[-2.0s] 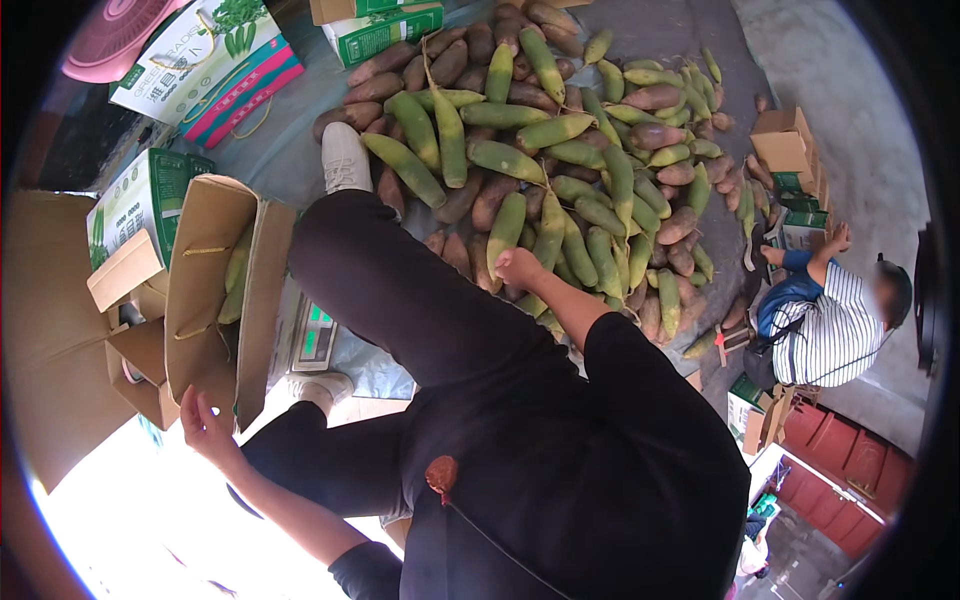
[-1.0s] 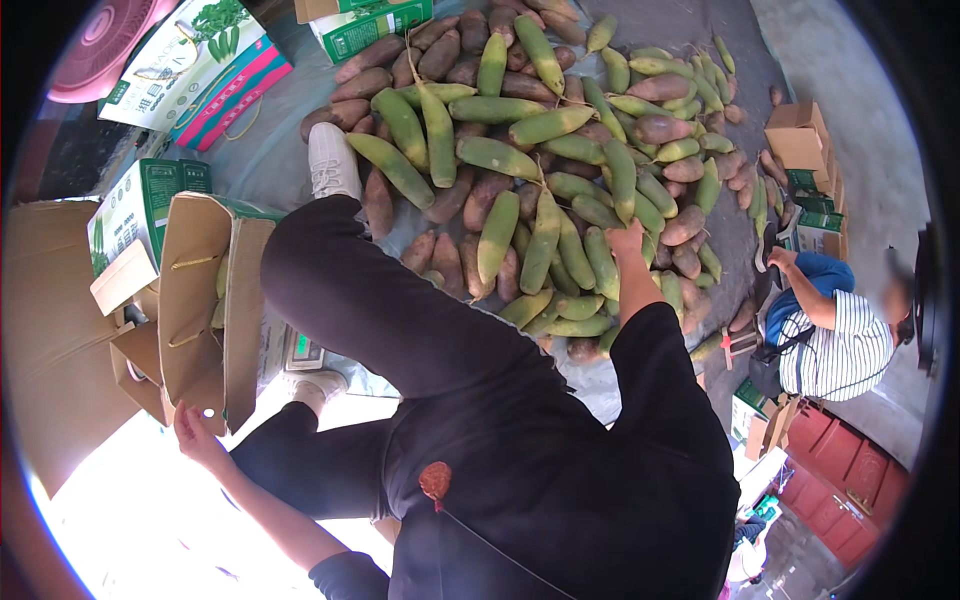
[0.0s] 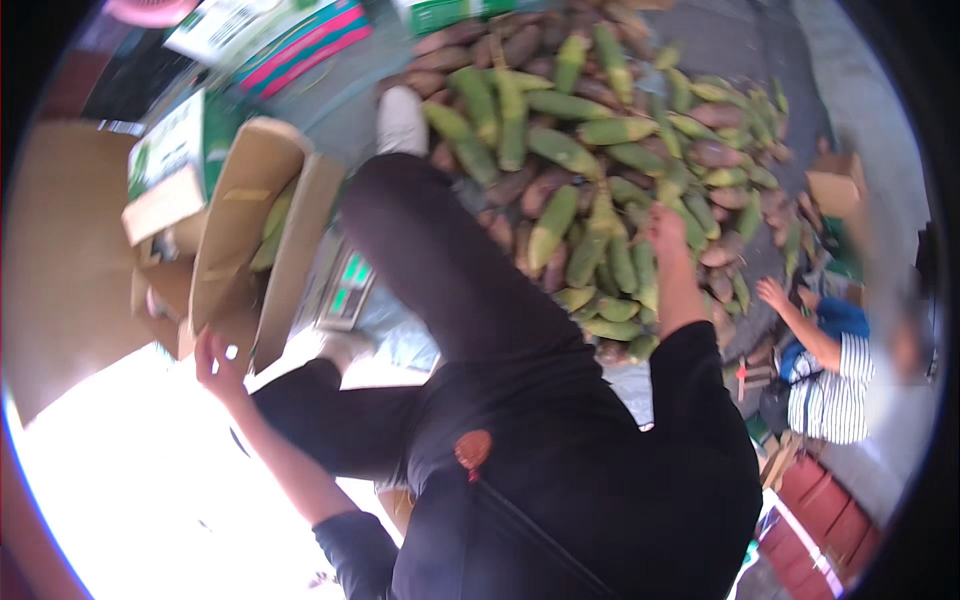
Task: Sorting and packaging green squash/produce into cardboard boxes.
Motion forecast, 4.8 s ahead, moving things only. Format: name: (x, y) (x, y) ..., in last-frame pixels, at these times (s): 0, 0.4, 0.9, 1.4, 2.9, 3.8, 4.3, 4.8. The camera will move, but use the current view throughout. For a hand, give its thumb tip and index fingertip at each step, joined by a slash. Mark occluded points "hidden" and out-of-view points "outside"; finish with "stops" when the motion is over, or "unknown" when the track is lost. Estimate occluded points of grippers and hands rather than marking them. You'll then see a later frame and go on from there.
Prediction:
cardboard box with yellow handles: (262, 243) (239, 275) stops
long green radish: (674, 180) (603, 157) (404, 98) (239, 305) stops
left hand: (206, 362)/(198, 351) (206, 370)/(198, 361) (206, 370)/(197, 360) (208, 370)/(200, 360) (208, 366)/(201, 353) (204, 368)/(196, 354) (190, 398)/(180, 385) (194, 404)/(192, 393)
right hand: (636, 199)/(632, 205) (619, 196)/(610, 198) (493, 133)/(489, 141) (327, 144)/(332, 136) (494, 270)/(497, 271) (511, 182)/(516, 192) (489, 242)/(480, 232) (496, 253)/(489, 244)

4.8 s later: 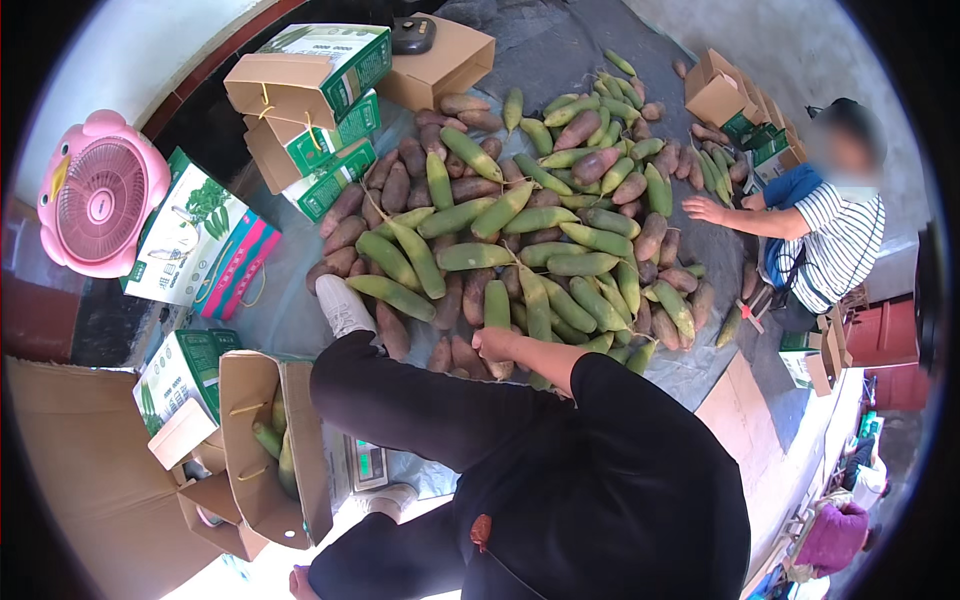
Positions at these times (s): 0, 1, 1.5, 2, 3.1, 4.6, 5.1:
left hand: (272, 551)/(267, 544) (331, 581)/(334, 574) (333, 589)/(334, 583) (321, 566)/(320, 557) (324, 569)/(322, 560) unknown
right hand: (485, 351)/(477, 347) (497, 366)/(499, 369) (499, 364)/(500, 364) (493, 364)/(494, 365) (303, 285)/(295, 275) (267, 350)/(263, 344) (262, 340)/(256, 321)

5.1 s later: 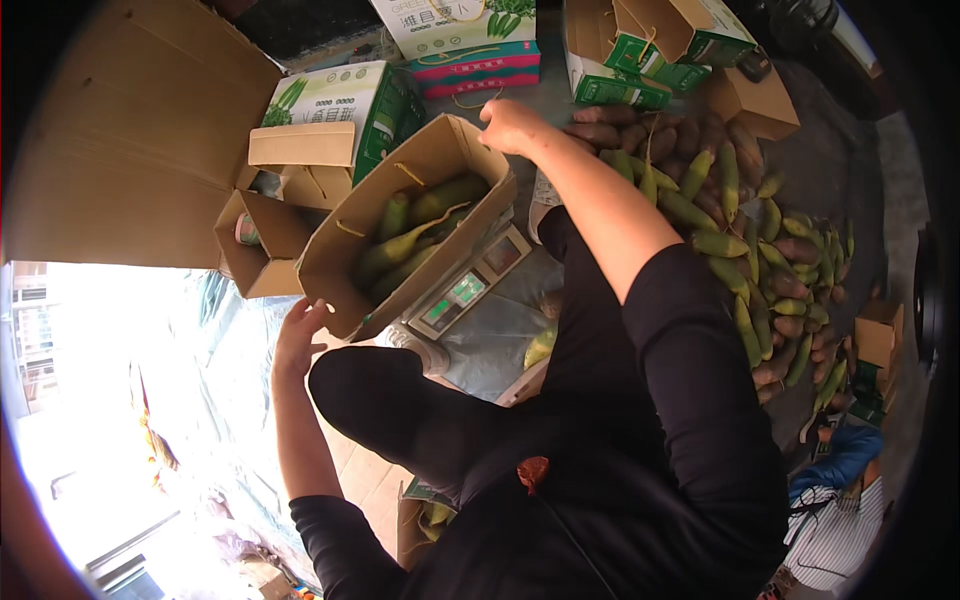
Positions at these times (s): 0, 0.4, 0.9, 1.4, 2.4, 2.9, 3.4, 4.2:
cardboard box with yellow handles: (405, 228) (401, 225) (325, 259) (313, 427) (395, 508) (395, 504) (410, 499) (410, 499)
left hand: (322, 302)/(319, 298) (316, 311)/(321, 305) (271, 342)/(276, 342) (268, 449)/(276, 448) (357, 535)/(359, 533) (311, 485)/(309, 479) (290, 383)/(283, 369) (361, 286)/(362, 278)
right hand: (484, 138)/(488, 120) (468, 145)/(463, 136) (381, 173)/(369, 159) (318, 354)/(316, 341) (421, 487)/(421, 460) (367, 486)/(356, 480) (498, 143)/(487, 130) (674, 68)/(707, 59)

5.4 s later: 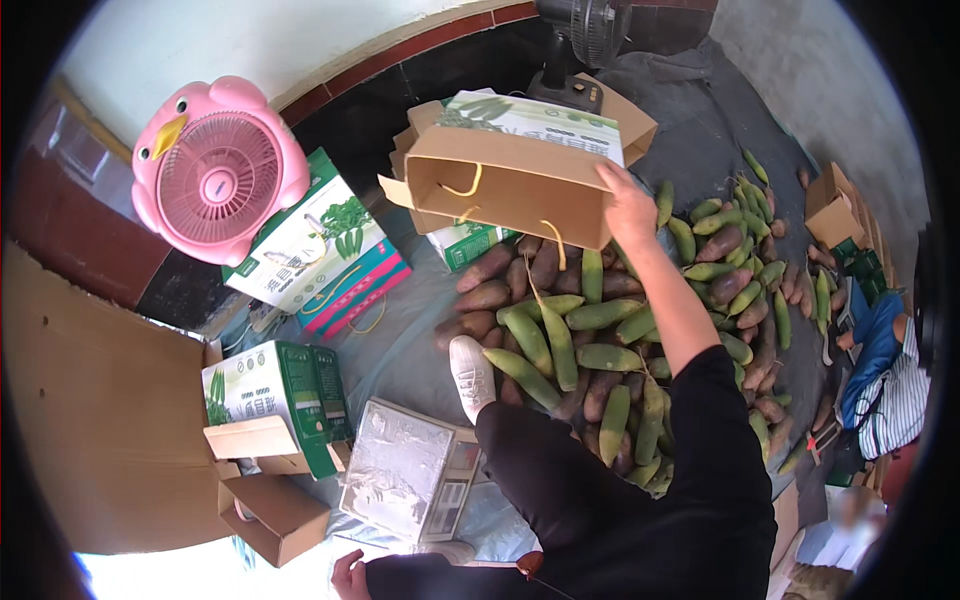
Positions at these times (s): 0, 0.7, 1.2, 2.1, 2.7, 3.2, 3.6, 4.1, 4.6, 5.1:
cardboard box with yellow handles: (513, 172) (459, 256) (354, 463) (366, 476) (362, 480) (364, 483) (370, 481) (375, 485) (369, 489) (367, 496)
long green radish: (559, 345) (559, 345) (559, 345) (559, 345) (559, 345) (554, 343) (555, 337) (478, 346) (361, 521) hidden
left hand: (358, 561)/(358, 552) (359, 584)/(330, 570) (373, 588)/(355, 571) (372, 553)/(365, 546) (376, 557)/(373, 549) (387, 562)/(367, 550) (389, 551)/(380, 537) stops
right hand: (618, 194)/(600, 166) (614, 197)/(586, 186) (350, 367)/(321, 376) (547, 418)/(540, 412) (561, 411)/(559, 404) (559, 373)/(576, 361) (562, 368)/(569, 367) (530, 372)/(521, 355) (380, 489)/(375, 467) (355, 477)/(338, 456)

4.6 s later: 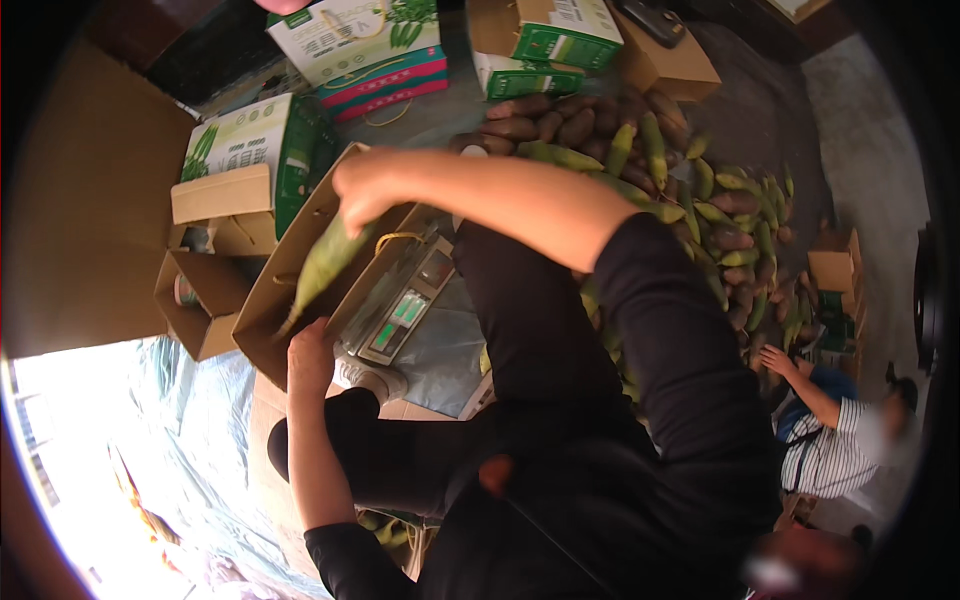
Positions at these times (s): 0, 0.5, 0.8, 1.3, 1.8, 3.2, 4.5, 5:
long green radish: (327, 262) hidden hidden hidden (367, 263) hidden hidden hidden
long green radish: (631, 292) (631, 292) (631, 292) (631, 292) (631, 292) (631, 292) (610, 306) (586, 252)
right hand: (362, 234)/(363, 214) (341, 209)/(329, 187) (547, 178)/(544, 165) (591, 304)/(585, 293) (587, 294)/(578, 278) (475, 140)/(467, 110) (613, 285)/(628, 285) (592, 256)/(601, 233)

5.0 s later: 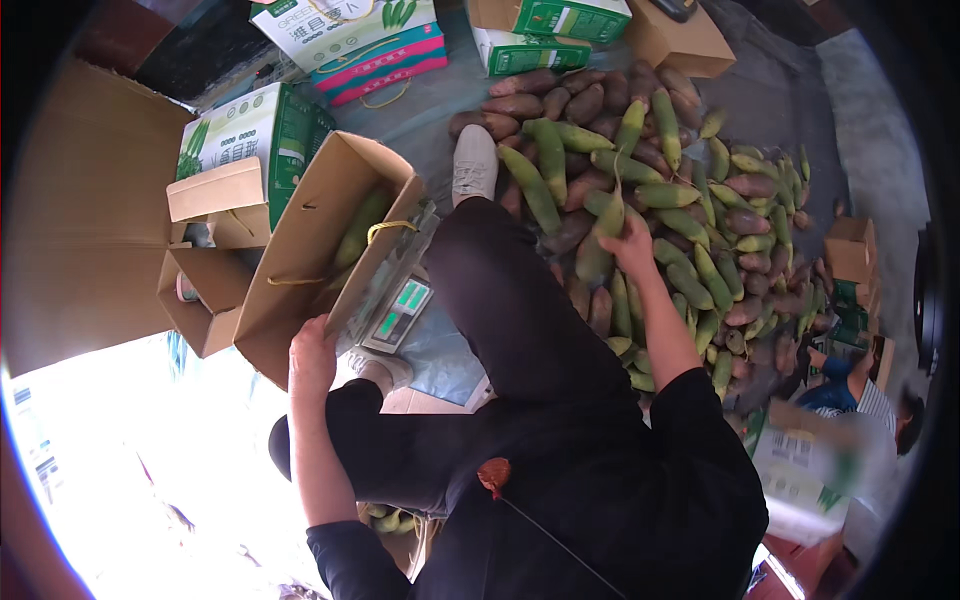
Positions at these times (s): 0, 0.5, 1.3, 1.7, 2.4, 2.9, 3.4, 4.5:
long green radish: (600, 240) (402, 156) hidden hidden hidden hidden hidden hidden
long green radish: (600, 204) (600, 204) (600, 204) (600, 204) (616, 216) (644, 210) (616, 161) hidden
left hand: (334, 334)/(332, 314) (332, 328)/(330, 310) (322, 331)/(321, 317) (315, 337)/(314, 323) (315, 338)/(315, 324) (326, 333)/(324, 316) (336, 337)/(337, 325) (324, 331)/(320, 320)
right hand: (608, 242)/(617, 217) (352, 176)/(374, 123) (608, 304)/(610, 309) (630, 275)/(637, 270) (637, 255)/(636, 259) (676, 242)/(676, 245) (671, 131)/(661, 135) (587, 218)/(586, 219)

